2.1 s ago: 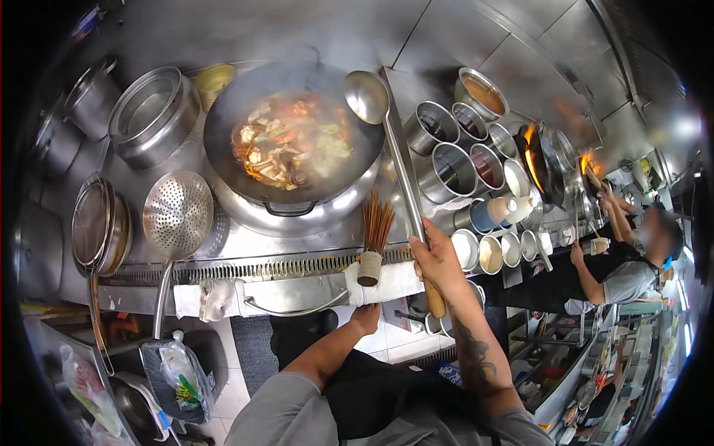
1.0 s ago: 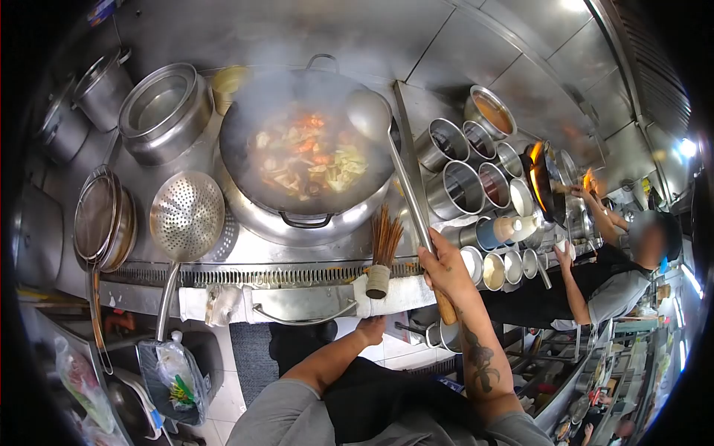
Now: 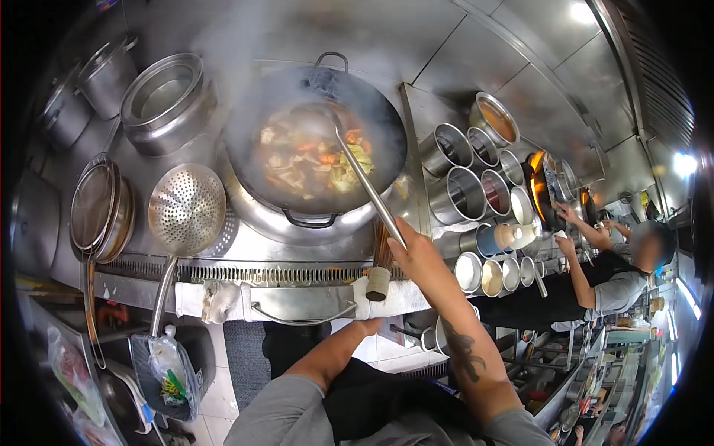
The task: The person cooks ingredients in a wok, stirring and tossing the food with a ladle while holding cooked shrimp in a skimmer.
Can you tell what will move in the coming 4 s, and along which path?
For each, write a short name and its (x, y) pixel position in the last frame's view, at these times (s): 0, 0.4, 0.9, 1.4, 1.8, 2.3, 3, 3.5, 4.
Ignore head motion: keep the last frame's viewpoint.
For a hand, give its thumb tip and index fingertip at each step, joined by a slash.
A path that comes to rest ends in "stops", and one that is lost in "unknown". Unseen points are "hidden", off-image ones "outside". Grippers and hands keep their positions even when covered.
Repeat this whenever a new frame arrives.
long steel ladle with wooden handle: (363, 178) (357, 182) (362, 183) (362, 186) (359, 193) (335, 192) (333, 193) (331, 203) (335, 206)
perforated steel skimmer: (186, 212) (186, 212) (186, 212) (186, 212) (186, 212) (186, 212) (183, 212) (181, 215) (170, 200)
mixed stir-fry vegetables: (314, 156) (311, 157) (312, 156) (315, 160) (320, 155) (292, 149) (298, 148) (305, 155) (300, 157)
right hand: (394, 245)/(398, 223) (384, 249)/(382, 230) (389, 259)/(391, 238) (387, 252)/(388, 231) (378, 254)/(377, 236) (363, 282)/(366, 258) (362, 266)/(360, 247) (357, 269)/(356, 268) (351, 254)/(349, 254)

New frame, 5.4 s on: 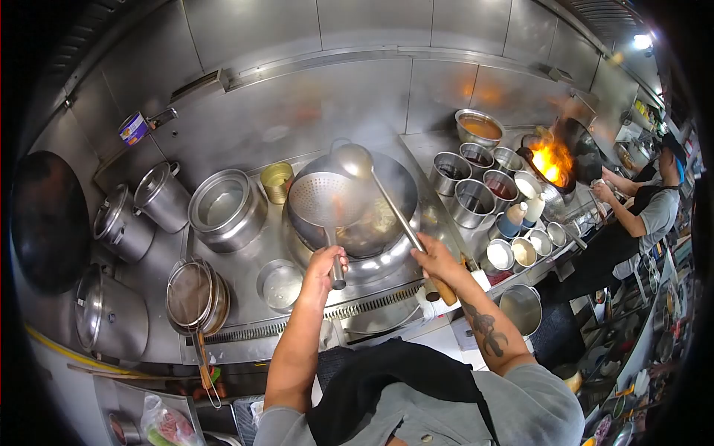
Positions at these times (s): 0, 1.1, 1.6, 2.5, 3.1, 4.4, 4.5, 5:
long steel ladle with wooden handle: (394, 207) (409, 215) (409, 225) (406, 213) (409, 225) (415, 207) (419, 208) (412, 228)
perforated steel skimmer: (324, 203) (318, 205) (336, 202) (346, 198) (320, 201) (345, 202) (342, 199) (314, 156)
orange cooked shrimp: hidden (330, 210) (343, 208) (364, 195) (331, 201) (362, 204) (360, 199) (338, 154)
left hand: (341, 248)/(339, 250) (339, 253)/(337, 254) (359, 248)/(355, 247) (367, 241)/(365, 242) (344, 250)/(341, 249) (364, 244)/(363, 245) (358, 240)/(358, 243) (329, 209)/(332, 214)
right hand: (414, 252)/(412, 240) (424, 251)/(425, 246) (420, 250)/(418, 251) (425, 247)/(421, 246) (423, 253)/(423, 254) (430, 251)/(431, 239) (434, 251)/(433, 241) (432, 267)/(428, 260)

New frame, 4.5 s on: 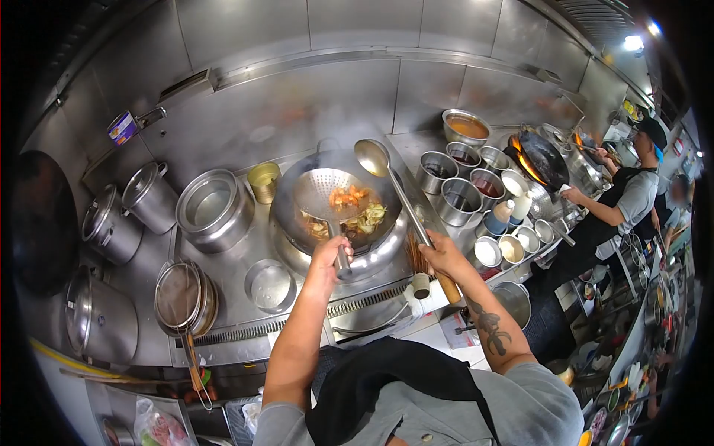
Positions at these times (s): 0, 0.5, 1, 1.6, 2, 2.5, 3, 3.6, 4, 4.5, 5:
long steel ladle with wooden handle: (406, 205) (399, 225) (393, 237) (379, 226) (380, 230) (397, 215) (396, 201) (377, 212) (369, 216) (395, 210) (377, 199)
perforated steel skimmer: (329, 197) (305, 155) (291, 187) (283, 197) (280, 205) (303, 212) (315, 196) (302, 181) (288, 187) (286, 192) (314, 199)
orange cooked shrimp: (347, 197) (326, 152) (309, 187) (299, 198) (296, 207) (317, 215) (333, 194) (307, 184) (291, 193) (288, 198) (327, 199)
mixed stir-fry vegetables: (359, 219) (351, 219) (345, 222) (343, 223) (343, 222) (358, 217) (363, 217) (349, 217) (342, 216) (351, 213) (351, 213)
left hand: (345, 238)/(345, 241) (316, 207)/(319, 211) (308, 235)/(309, 236) (302, 247)/(301, 247) (302, 253)/(303, 256) (325, 256)/(324, 259) (331, 243)/(331, 245) (308, 226)/(310, 229) (300, 232)/(301, 236) (303, 238)/(304, 241) (332, 239)/(332, 242)
right hand: (421, 248)/(420, 238) (419, 264)/(415, 257) (406, 263)/(406, 265) (407, 258)/(405, 257) (403, 247)/(404, 250) (414, 242)/(413, 242) (412, 240)/(410, 240) (388, 237)/(389, 238) (389, 226)/(384, 231) (411, 235)/(412, 236) (401, 239)/(396, 233)

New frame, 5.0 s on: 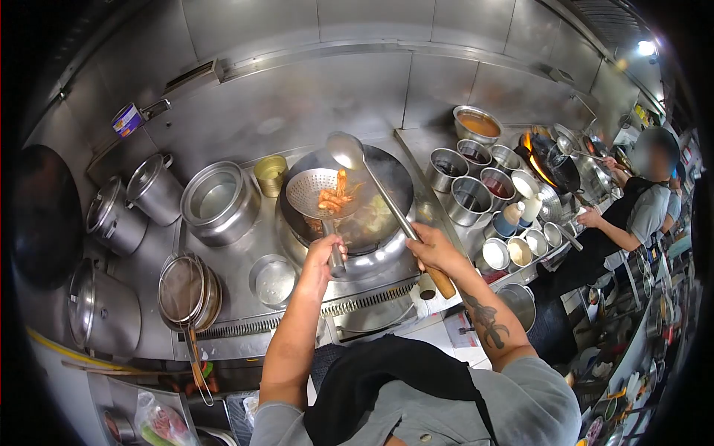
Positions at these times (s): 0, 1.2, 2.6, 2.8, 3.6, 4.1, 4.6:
long steel ladle with wooden handle: (387, 198) (379, 219) (382, 219) (396, 214) (394, 204) (422, 234) (413, 235)
perforated steel skimmer: (321, 196) (287, 165) (289, 161) (289, 176) (318, 195) (294, 161) (298, 165)
orange cooked shrimp: (335, 196) (302, 162) (300, 160) (301, 176) (331, 195) (308, 160) (313, 162)
mixed stir-fry vegetables: (366, 216) (349, 217) (343, 214) (348, 210) (366, 220) (348, 215) (352, 214)
left hand: (339, 237)/(339, 241) (296, 217)/(297, 219) (303, 206)/(304, 210) (308, 219)/(308, 223) (332, 237)/(333, 240) (302, 212)/(304, 215) (308, 214)/(308, 217)
right hand: (410, 242)/(405, 234) (410, 236)/(407, 240) (398, 235)/(396, 238) (411, 237)/(410, 239) (415, 235)/(413, 236) (456, 274)/(450, 265) (441, 272)/(442, 262)

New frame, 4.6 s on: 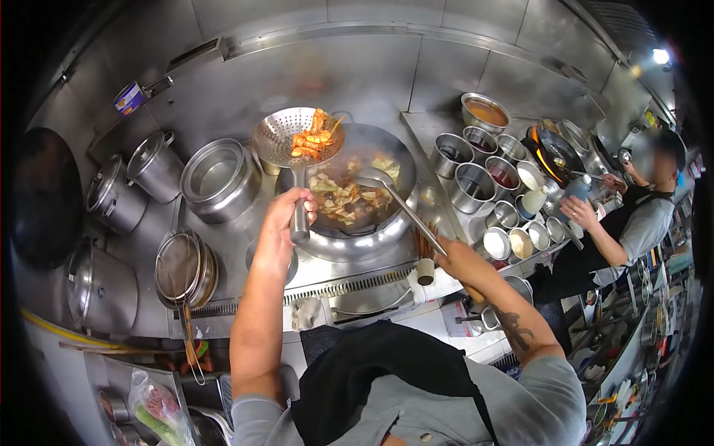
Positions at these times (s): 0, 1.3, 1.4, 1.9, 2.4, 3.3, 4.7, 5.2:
long steel ladle with wooden handle: (413, 217) (415, 223) (418, 217) (403, 201) (417, 207) (396, 224) (404, 214) (415, 217)
perforated steel skimmer: (298, 140) (289, 176) (295, 179) (330, 190) (315, 176) (299, 163) (295, 179) (298, 183)
orange cooked shrimp: (314, 137) (302, 177) (307, 181) (346, 190) (328, 172) (303, 163) (299, 179) (302, 184)
mixed stir-fry vegetables: (351, 193) (340, 205) (347, 205) (364, 204) (364, 204) (342, 200) (346, 199) (351, 196)
left hand: (305, 190)/(306, 193) (306, 229)/(305, 231) (312, 232)/(310, 234) (341, 239)/(341, 243) (319, 228)/(322, 228) (305, 218)/(307, 219) (308, 230)/(308, 231) (312, 236)/(311, 238)
right hand: (440, 257)/(441, 247) (442, 239)/(430, 243) (444, 235)/(431, 239) (416, 237)/(415, 239) (432, 246)/(430, 242) (409, 252)/(405, 256) (421, 233)/(417, 237) (434, 238)/(428, 241)

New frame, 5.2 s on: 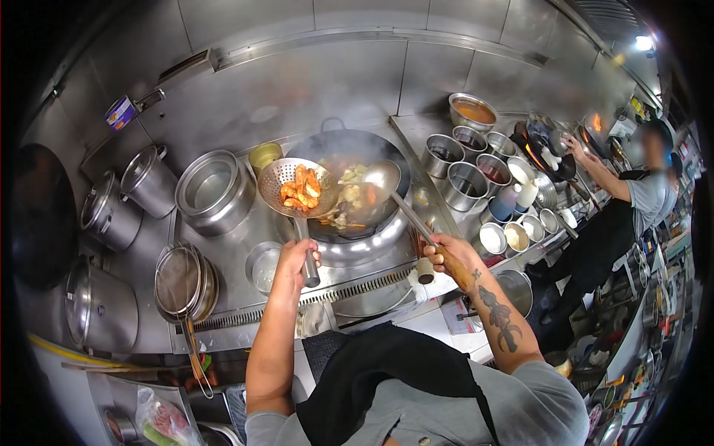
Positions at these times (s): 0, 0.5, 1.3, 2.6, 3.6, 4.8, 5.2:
long steel ladle with wooden handle: (413, 216) (402, 199) (378, 194) (385, 195) (394, 202) (399, 169) (367, 206)
perforated steel skimmer: (297, 190) (315, 191) (300, 129) (292, 133) (287, 153) (312, 164) (298, 129)
orange cooked shrimp: (300, 191) (318, 191) (310, 129) (300, 133) (293, 152) (323, 162) (307, 129)
mixed stir-fry vegetables: (349, 200) (361, 209) (340, 192) (339, 200) (343, 200) (355, 202) (343, 202)
left hand: (313, 242)/(312, 243) (326, 243)/(326, 245) (303, 177)/(304, 181) (297, 176)/(297, 180) (297, 197)/(297, 200) (319, 211)/(318, 216) (302, 177)/(303, 181)
right hand: (433, 236)/(427, 240) (426, 228)/(424, 231) (383, 216)/(384, 218) (404, 234)/(403, 232) (415, 223)/(404, 224) (414, 208)/(409, 199) (382, 227)/(376, 231)

